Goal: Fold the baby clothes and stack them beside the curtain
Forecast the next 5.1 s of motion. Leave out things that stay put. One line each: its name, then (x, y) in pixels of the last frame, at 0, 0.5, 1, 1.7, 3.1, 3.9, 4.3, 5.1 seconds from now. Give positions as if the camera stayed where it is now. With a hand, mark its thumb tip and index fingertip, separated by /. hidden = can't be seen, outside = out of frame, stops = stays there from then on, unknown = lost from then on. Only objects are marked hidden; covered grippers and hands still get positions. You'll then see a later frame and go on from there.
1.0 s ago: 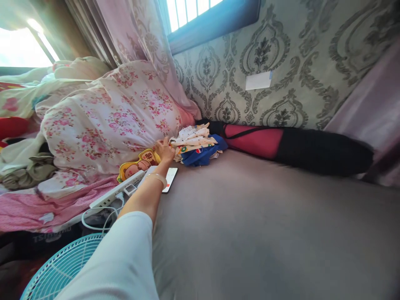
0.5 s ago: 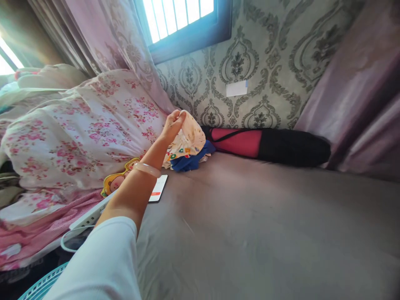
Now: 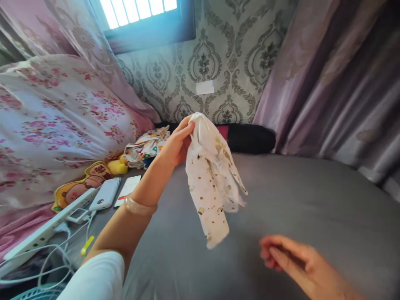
white printed baby shirt: (211, 175) (216, 194) (221, 198) (251, 205) (259, 207) (239, 169) (236, 169) (245, 168)
left hand: (196, 121)/(198, 120) (225, 165)/(221, 166) (222, 170)/(221, 172) (223, 183)/(227, 193) (223, 175)/(219, 174) (209, 139)/(208, 141) (211, 139)/(209, 140) (212, 141)/(211, 144)
right hand: (269, 252)/(260, 253) (238, 192)/(239, 188) (253, 189)/(244, 182) (286, 183)/(283, 184) (304, 192)/(298, 192) (282, 137)/(275, 140) (281, 147)/(277, 146) (286, 147)/(281, 146)

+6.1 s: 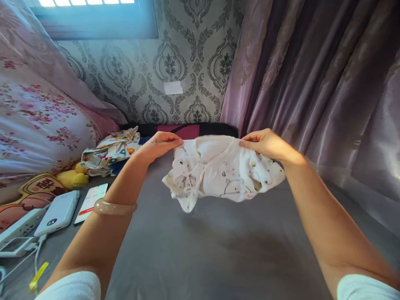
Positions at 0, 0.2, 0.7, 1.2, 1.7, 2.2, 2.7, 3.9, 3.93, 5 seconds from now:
white printed baby shirt: (217, 170) (211, 163) (211, 163) (210, 223) (207, 208) (207, 197) (207, 196) (207, 195) (206, 195) (205, 189)
left hand: (185, 142)/(183, 144) (184, 136)/(183, 140) (180, 138)/(182, 139) (167, 149)/(170, 148) (187, 174)/(188, 177) (188, 168)/(188, 170) (177, 170)/(171, 179) (161, 173)/(161, 171) (162, 172)/(163, 170) (192, 207)/(194, 206)
right hand: (241, 146)/(240, 149) (239, 138)/(239, 140) (243, 139)/(240, 141) (252, 156)/(248, 156) (225, 177)/(225, 179) (223, 171)/(225, 174) (245, 169)/(247, 182) (252, 186)/(254, 187) (252, 185)/(254, 186) (211, 204)/(210, 206)

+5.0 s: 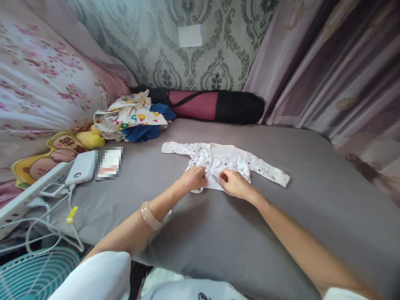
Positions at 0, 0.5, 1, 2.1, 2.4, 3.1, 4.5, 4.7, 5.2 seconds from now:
white printed baby shirt: (217, 165) (221, 168) (221, 168) (221, 173) stops
left hand: (203, 180)/(204, 179) (216, 175)/(216, 178) (207, 164)/(210, 166) (210, 151)/(219, 152) (214, 153)/(217, 155) (215, 154)/(223, 148) (218, 144)/(220, 146) (210, 156)/(214, 157) (214, 158)/(218, 154)
right hand: (222, 180)/(221, 182) (224, 172)/(223, 173) (220, 181)/(224, 189) (225, 154)/(219, 150) (223, 153)/(219, 152) (226, 156)/(223, 145) (228, 163)/(222, 165) (224, 150)/(219, 151) (223, 154)/(221, 154)

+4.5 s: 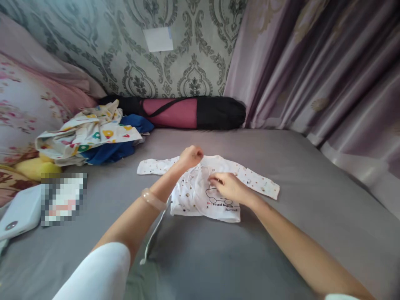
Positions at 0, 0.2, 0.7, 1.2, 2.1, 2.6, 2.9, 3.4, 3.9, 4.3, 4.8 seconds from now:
left hand: (201, 157)/(203, 159) (193, 171)/(197, 172) (197, 174)/(201, 168) (197, 181)/(204, 180) (171, 205)/(170, 202) (173, 200)/(170, 198) (163, 209)/(163, 205) (169, 180)/(167, 177) (242, 180)/(243, 176) (248, 175)/(247, 176) (241, 163)/(241, 166)
right hand: (212, 181)/(206, 184) (207, 164)/(202, 165) (207, 167)/(205, 167) (207, 167)/(202, 166) (198, 187)/(199, 173) (198, 187)/(199, 173) (197, 188)/(199, 173) (235, 166)/(229, 164) (235, 209)/(235, 211) (235, 215)/(234, 213) (236, 218)/(233, 218)

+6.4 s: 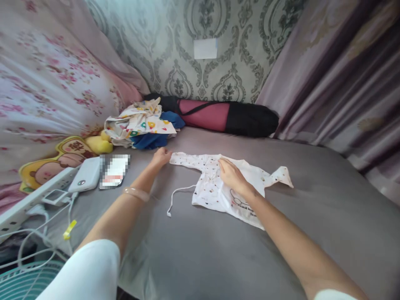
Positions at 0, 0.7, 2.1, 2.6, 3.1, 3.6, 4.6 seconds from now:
left hand: (172, 153)/(170, 153) (172, 145)/(170, 146) (195, 188)/(193, 193) (198, 196)/(192, 200) (195, 200)/(190, 207) (206, 163)/(207, 166) (220, 169)/(214, 160)
right hand: (223, 165)/(216, 161) (202, 161)/(206, 155) (226, 163)/(227, 162) (207, 168)/(207, 161) (196, 176)/(201, 164) (218, 151)/(214, 152) (221, 155)/(220, 154)

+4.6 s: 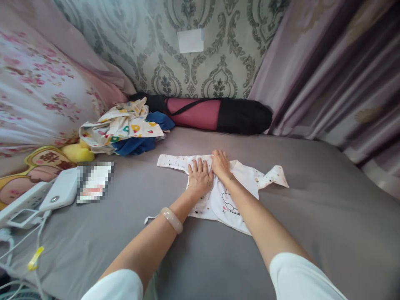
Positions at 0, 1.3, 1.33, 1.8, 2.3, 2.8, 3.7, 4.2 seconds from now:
left hand: (212, 172)/(205, 161) (237, 184)/(231, 170) (238, 184)/(231, 170) (247, 178)/(253, 173) (250, 180)/(255, 172) (256, 180)/(254, 170) (264, 185)/(254, 170) (263, 184)/(255, 171)
right hand: (213, 156)/(212, 155) (241, 162)/(239, 160) (246, 161)/(243, 158) (285, 177)/(277, 177) (286, 187)/(284, 187) (301, 181)/(297, 179) (298, 187)/(305, 190) (304, 188)/(306, 189)

